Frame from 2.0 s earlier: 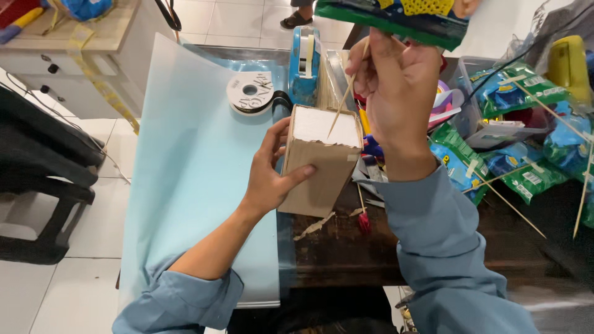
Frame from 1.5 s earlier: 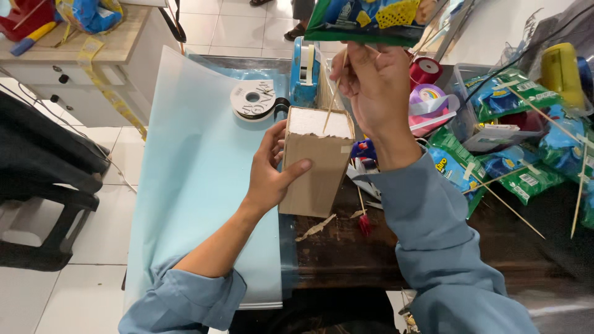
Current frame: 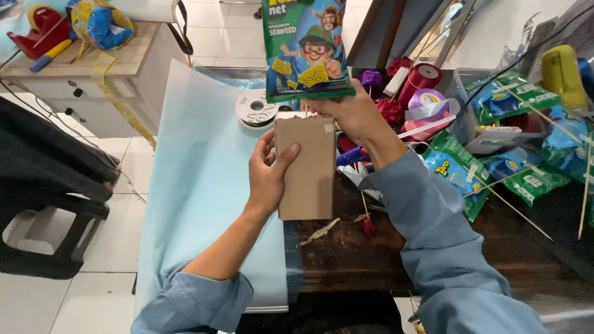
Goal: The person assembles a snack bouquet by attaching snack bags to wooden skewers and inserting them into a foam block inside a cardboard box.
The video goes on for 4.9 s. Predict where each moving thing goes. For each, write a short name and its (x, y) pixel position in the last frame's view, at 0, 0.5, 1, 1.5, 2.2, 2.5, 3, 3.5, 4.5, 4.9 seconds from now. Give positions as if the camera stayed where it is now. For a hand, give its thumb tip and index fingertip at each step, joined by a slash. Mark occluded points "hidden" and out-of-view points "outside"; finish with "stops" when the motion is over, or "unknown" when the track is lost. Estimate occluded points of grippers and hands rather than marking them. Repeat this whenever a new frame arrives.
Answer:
cardboard box with foam block: (306, 167) (307, 170) (306, 170) (310, 164) (321, 193) (328, 181) (335, 200) (331, 192) (322, 178) (322, 177)
green Taro snack bag on skewer: (306, 45) (324, 54) (325, 57) (269, 53) (291, 91) (314, 80) (337, 98) (314, 83) (303, 69) (302, 68)
green Taro snack bag on skewer: (455, 173) (455, 173) (455, 173) (455, 173) (455, 173) (455, 173) (455, 173) (476, 121) (387, 27) (386, 28)
left hand: (298, 145)/(284, 129) (296, 148)/(290, 130) (295, 147)/(289, 131) (275, 133)/(303, 139) (277, 132)/(273, 119) (323, 171)/(315, 144) (328, 188)/(325, 167) (325, 188)/(313, 152) (322, 180)/(299, 141) (323, 181)/(298, 141)
right hand: (306, 100)/(308, 100) (372, 40)/(336, 43) (324, 82)/(321, 70) (349, 125)/(340, 103) (318, 176)/(321, 152) (346, 151)/(350, 137) (503, 210)/(518, 196) (488, 182)/(485, 190) (381, 57)/(372, 70) (381, 60)/(371, 74)

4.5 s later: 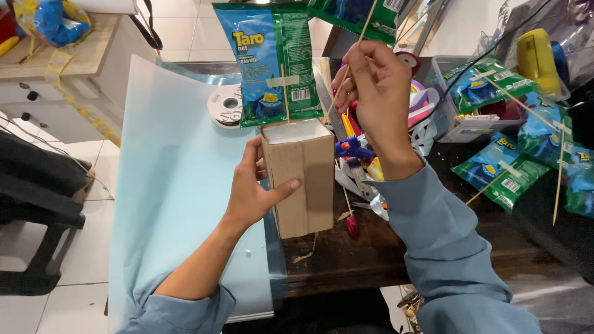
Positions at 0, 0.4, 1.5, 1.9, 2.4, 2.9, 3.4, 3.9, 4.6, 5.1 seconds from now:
cardboard box with foam block: (299, 179) (299, 178) (299, 180) (298, 179) (297, 181) (297, 182) (296, 179) (294, 180) (305, 194) (314, 197)
green Taro snack bag on skewer: (271, 63) (270, 62) (284, 59) (279, 60) (281, 64) (281, 65) (270, 63) (267, 64) (286, 77) (296, 79)
green Taro snack bag on skewer: (357, 14) (356, 16) (384, 25) (373, 29) (377, 37) (363, 47) (345, 67) (339, 71) (353, 84) (362, 87)
left hand: (299, 182)/(273, 140) (299, 183)/(272, 140) (296, 182)/(277, 137) (295, 183)/(276, 139) (293, 182)/(276, 140) (293, 183)/(275, 139) (292, 180)/(273, 138) (289, 180)/(273, 136) (300, 184)/(290, 158) (307, 192)/(300, 162)
right hand: (352, 49)/(343, 62) (352, 52)/(342, 67) (418, 6)/(436, 8) outside outside (391, 16)/(380, 3) (352, 64)/(347, 47) (350, 71)/(337, 53) (450, 128)/(442, 128) (554, 111)/(570, 95)

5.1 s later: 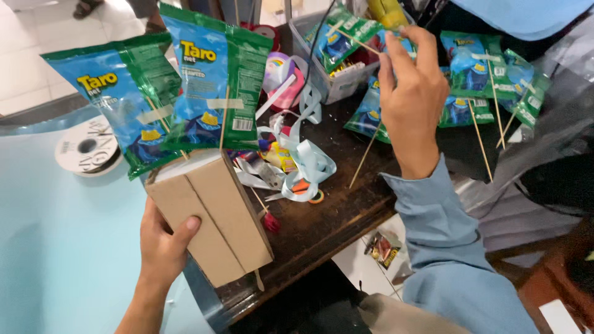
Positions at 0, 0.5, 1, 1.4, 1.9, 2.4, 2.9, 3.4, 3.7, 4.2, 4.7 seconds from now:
cardboard box with foam block: (210, 217) (193, 210) (180, 198) (183, 194) (181, 207) (187, 199) (188, 198) (188, 198) (192, 194) (190, 195) (187, 200)
green Taro snack bag on skewer: (122, 102) (76, 113) (66, 101) (58, 93) (72, 78) (90, 78) (94, 76) (94, 73) (112, 69) (104, 74) (92, 84)
green Taro snack bag on skewer: (216, 82) (170, 81) (135, 67) (133, 66) (165, 52) (176, 50) (183, 49) (180, 48) (189, 47) (180, 51) (169, 56)
green Taro snack bag on skewer: (343, 39) (359, 28) outside (7, 146) (11, 175) outside outside outside outside (5, 85) (12, 104)
left hand: (194, 218)/(182, 186) (178, 205)/(150, 178) (148, 197)/(89, 178) (144, 190)/(114, 178) (146, 204)/(122, 182) outside (61, 128)/(83, 143) (68, 127)/(74, 129) (72, 123)/(103, 139) outside outside
right hand: (383, 53)/(388, 33) (363, 110)/(356, 113) (156, 190)/(160, 199) (143, 223)/(162, 236) (175, 197)/(180, 136) (180, 192)/(199, 136) (180, 194)/(198, 135) (179, 192)/(197, 136) (184, 182)/(201, 136) (185, 182)/(197, 144) (180, 186)/(193, 149)

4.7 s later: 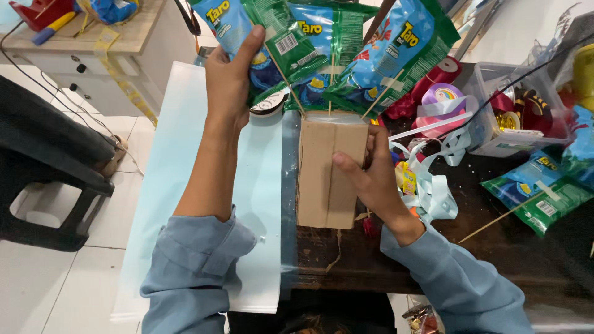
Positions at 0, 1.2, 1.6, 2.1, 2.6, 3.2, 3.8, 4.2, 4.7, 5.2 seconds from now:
cardboard box with foam block: (331, 171) (326, 175) (326, 175) (323, 171) (318, 175) (297, 174) (314, 170) (350, 209) (325, 203) (247, 111)
green Taro snack bag on skewer: (327, 52) (327, 50) (322, 46) (314, 41) (308, 45) (304, 40) (228, 77) (239, 187) (221, 191) (197, 227)
green Taro snack bag on skewer: (394, 54) (392, 54) (394, 52) (385, 48) (370, 65) (365, 62) (284, 57) (260, 143) (242, 159) (174, 197)
green Taro snack bag on skewer: (265, 45) (265, 62) (252, 58) (248, 53) (252, 59) (240, 50) (194, 120) (233, 237) (221, 234) (230, 220)
left hand: (260, 31)/(263, 32) (284, 63)/(266, 61) (271, 64)/(254, 59) (300, 150)/(271, 113) (291, 151)/(272, 140) (266, 137)/(266, 113) (270, 159)/(283, 150) (202, 241)/(201, 259) (222, 151)/(221, 127) (195, 219)/(203, 205)
right hand: (337, 156)/(356, 133) (327, 163)/(349, 132) (328, 168)/(351, 131) (366, 134)/(366, 120) (372, 72)/(369, 58) (411, 62)/(422, 56) (338, 175)/(337, 147) (373, 187)/(359, 178) (330, 236)/(320, 170) (289, 122)/(240, 116)

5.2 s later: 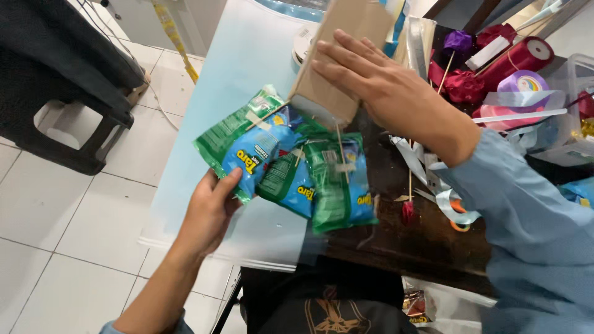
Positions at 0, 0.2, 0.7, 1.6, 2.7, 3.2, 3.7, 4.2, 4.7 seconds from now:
cardboard box with foam block: (340, 58) (300, 52) stops
green Taro snack bag on skewer: (292, 181) (281, 170) stops
green Taro snack bag on skewer: (249, 141) (228, 156) (240, 138) (240, 138) (224, 134) (231, 132) (233, 127) (224, 124) (224, 124)
green Taro snack bag on skewer: (342, 181) (347, 150) (347, 150) (347, 150) (316, 164) (315, 166) (316, 166) (316, 155) (316, 155)
left hand: (238, 169)/(244, 156) (247, 192)/(242, 173) (251, 198)/(240, 176) (281, 167)/(264, 116) (255, 185)/(235, 199) (232, 182)/(237, 191) (222, 170)/(227, 182) (238, 157)/(224, 129) (290, 173)/(261, 117)
right hand: (362, 82)/(313, 63) (319, 108)/(304, 90) (316, 139)/(280, 121) (321, 184)/(303, 144) (295, 110)/(295, 116) (297, 110)/(300, 114) (297, 110)/(302, 113) (310, 203)/(305, 153) (305, 191)/(291, 150)

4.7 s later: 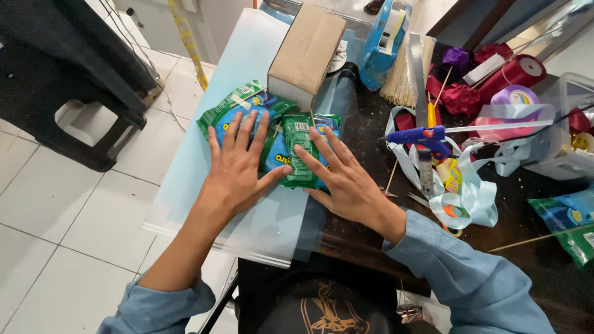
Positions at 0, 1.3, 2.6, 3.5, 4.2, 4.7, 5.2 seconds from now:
left hand: (291, 170)/(267, 116) (308, 157)/(288, 113) (307, 156)/(283, 114) (309, 157)/(285, 117) (245, 175)/(240, 136) (240, 168)/(242, 155) (235, 167)/(232, 156)
right hand: (304, 188)/(293, 148) (402, 46)/(406, 47) (296, 105)/(300, 94) (297, 118)/(306, 102) (312, 171)/(304, 136) (306, 132)/(303, 114) (327, 94)/(292, 35)

